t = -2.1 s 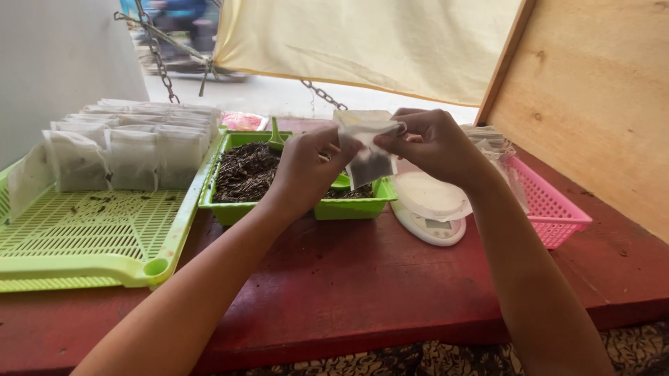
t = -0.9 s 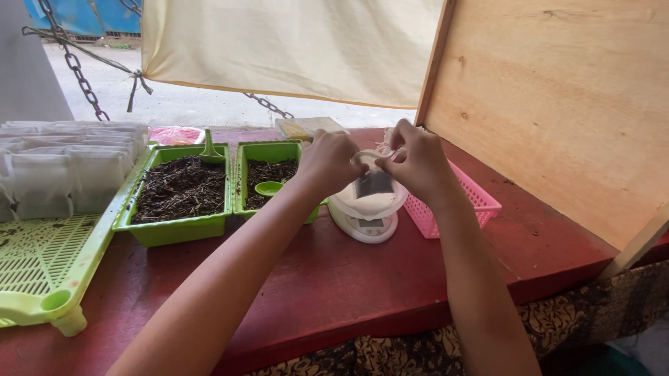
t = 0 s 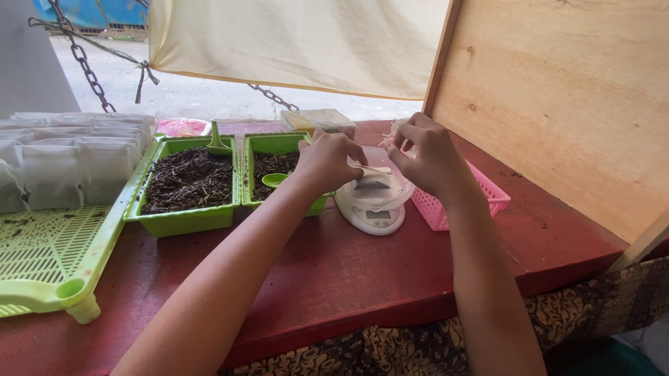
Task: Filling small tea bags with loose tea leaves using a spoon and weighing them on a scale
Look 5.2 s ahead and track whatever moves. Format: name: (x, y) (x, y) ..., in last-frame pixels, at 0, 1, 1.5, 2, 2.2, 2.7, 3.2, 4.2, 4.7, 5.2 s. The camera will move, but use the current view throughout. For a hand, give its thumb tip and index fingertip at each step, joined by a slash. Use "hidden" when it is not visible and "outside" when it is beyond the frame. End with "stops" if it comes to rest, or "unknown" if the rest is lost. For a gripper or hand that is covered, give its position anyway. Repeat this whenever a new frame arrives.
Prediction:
empty white drawstring tea bag: outside outside outside outside (15, 134) (369, 111) (462, 179) hidden hidden hidden
left hand: (363, 172)/(364, 165) (294, 125)/(292, 123) outside (17, 153)/(5, 155) (102, 134)/(93, 141) (351, 112)/(339, 82) (457, 156)/(443, 151) (353, 163)/(348, 165) (364, 162)/(356, 170) (371, 162)/(360, 174)
right hand: (387, 149)/(391, 153) (350, 139)/(356, 143) (51, 157)/(41, 157) (9, 146)/(70, 126) (99, 120)/(138, 100) (381, 94)/(404, 97) (470, 177)/(463, 168) (400, 139)/(394, 137) (389, 148)/(391, 163) (384, 154)/(388, 174)

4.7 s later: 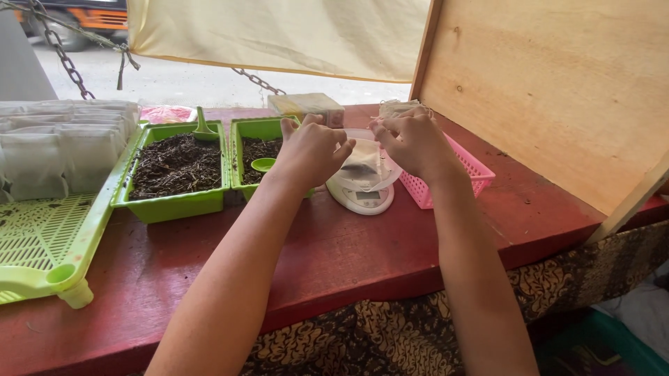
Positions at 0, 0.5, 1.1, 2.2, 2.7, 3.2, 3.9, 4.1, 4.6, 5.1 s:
filled white tea bag: (361, 162) (361, 162) (361, 162) (361, 162) (363, 133) (350, 106) (81, 113) (46, 126) (63, 160) (63, 168)
left hand: (350, 141)/(342, 150) (357, 142)/(347, 154) (355, 145)/(345, 156) (361, 145)/(346, 163) (350, 128)/(353, 119) (335, 107)/(315, 74) (51, 105)/(45, 93) (22, 127)/(13, 103) (43, 156)/(55, 146) (28, 146)/(8, 135)
right hand: (374, 127)/(376, 143) (369, 133)/(374, 154) (365, 126)/(372, 158) (364, 135)/(371, 163) (390, 112)/(403, 97) (356, 112)/(365, 102) (126, 101)/(106, 90) (93, 108)/(78, 122) (92, 150)/(91, 160) (68, 134)/(65, 107)

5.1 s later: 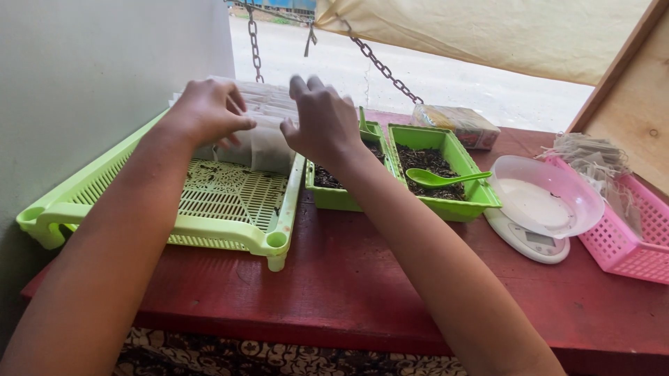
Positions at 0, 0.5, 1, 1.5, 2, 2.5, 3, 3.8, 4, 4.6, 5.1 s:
filled white tea bag: (272, 148) (269, 127) (271, 125) (266, 138) (275, 147) (284, 151) (293, 148) (309, 155) stops
empty white drawstring tea bag: (623, 207) (623, 207) (623, 207) (623, 207) (623, 207) (623, 207) (623, 207) (623, 207) (623, 207) (641, 221) (632, 212)
left hand: (258, 126)/(244, 114) (206, 157)/(209, 151) (221, 155)/(199, 149) (221, 130)/(214, 124) (227, 115)/(223, 121) (273, 149)/(265, 148) (275, 173)/(261, 171) (298, 123)/(267, 138) (412, 91)/(385, 112) (637, 186)/(617, 183) (631, 193)/(617, 184)
right hand: (287, 122)/(292, 98) (242, 165)/(249, 171) (241, 164)/(257, 171) (244, 137)/(267, 146) (267, 99)/(277, 126) (444, 78)/(435, 101) (665, 100)/(617, 130) outside/(653, 180) (667, 196)/(651, 192) (629, 220)/(621, 204) (633, 212)/(630, 203)

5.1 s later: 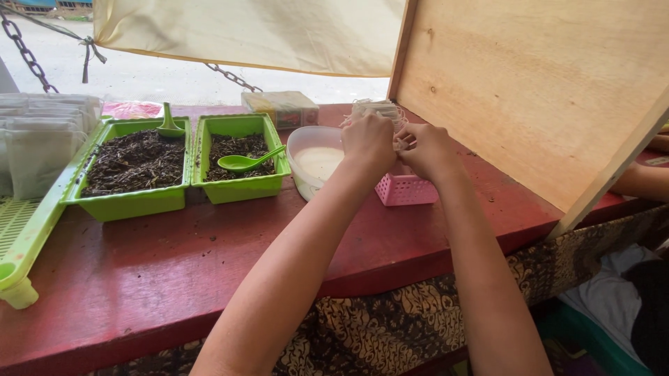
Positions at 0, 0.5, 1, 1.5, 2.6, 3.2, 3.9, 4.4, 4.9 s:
empty white drawstring tea bag: (400, 153) (408, 146) (378, 95) (221, 122) (209, 131) (209, 134) (211, 131) stops
left hand: (391, 137)/(385, 133) (406, 151)/(393, 129) (373, 80)/(364, 45) (209, 93)/(210, 107) (208, 127)/(206, 99) (207, 124)/(207, 117) (230, 156)/(206, 101) (217, 151)/(210, 109) (220, 160)/(205, 91)
right hand: (397, 152)/(396, 146) (414, 129)/(416, 123) (391, 89)/(397, 77) (228, 96)/(227, 91) (226, 128)/(215, 122) (227, 134)/(224, 134) (219, 137)/(206, 127) (235, 120)/(218, 119) (224, 128)/(215, 113)

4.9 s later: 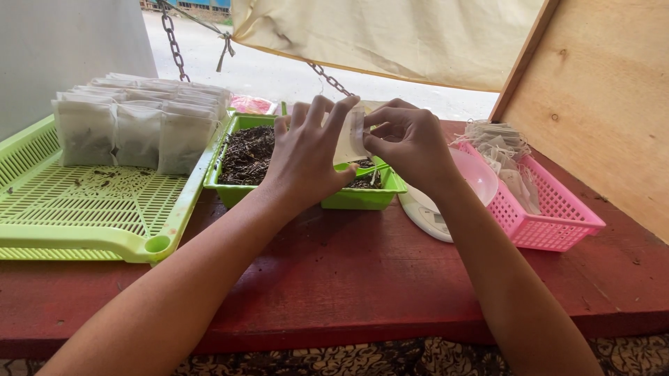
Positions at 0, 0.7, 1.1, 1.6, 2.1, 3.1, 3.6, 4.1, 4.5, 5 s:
empty white drawstring tea bag: (351, 138) (349, 138) (349, 136) (350, 141) (350, 137) (347, 135) (337, 122) (323, 116) (316, 113) (316, 114)
green plastic spoon: (368, 169) (368, 169) (368, 169) (368, 169) (368, 169) (368, 169) (368, 169) (356, 152) (360, 126) (345, 133)
left hand: (347, 170)/(354, 100) (358, 165)/(349, 125) (362, 160)/(351, 127) (366, 168)/(353, 121) (345, 162)/(354, 110) (349, 160)/(346, 119) (339, 144)/(334, 102) (327, 134)/(321, 95) (319, 128)/(311, 86) (316, 134)/(312, 95)
right hand: (360, 139)/(355, 123) (356, 142)/(355, 132) (361, 137)/(355, 129) (362, 139)/(364, 132) (359, 140)/(355, 133) (363, 137)/(357, 132) (380, 148)/(386, 140) (383, 159)/(387, 152) (379, 130)/(383, 125) (365, 139)/(356, 140)

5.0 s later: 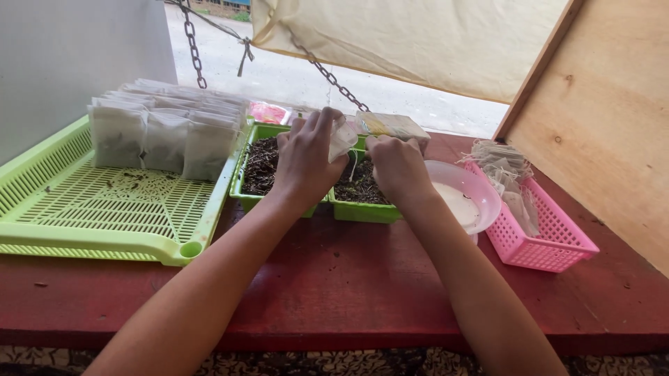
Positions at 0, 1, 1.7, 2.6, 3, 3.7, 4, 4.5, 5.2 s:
empty white drawstring tea bag: (342, 137) (341, 143) (341, 145) (342, 148) (342, 148) (342, 149) (345, 154) (354, 167) (353, 167)
green plastic spoon: (365, 153) (375, 177) (376, 178) (381, 181) (380, 181) (387, 173) (400, 165) (401, 157) (388, 159)
left hand: (340, 155)/(340, 120) (345, 154)/(342, 125) (348, 157)/(343, 128) (349, 158)/(343, 131) (351, 158)/(344, 132) (348, 159)/(342, 138) (351, 164)/(344, 147) (360, 181)/(352, 159) (366, 182)/(354, 159)
right hand: (382, 157)/(373, 158) (392, 160)/(375, 165) (392, 163)/(371, 161) (389, 163)/(383, 172) (389, 164)/(381, 173) (410, 151)/(398, 164) (429, 141)/(418, 154) (431, 136)/(420, 147) (414, 136)/(401, 141)

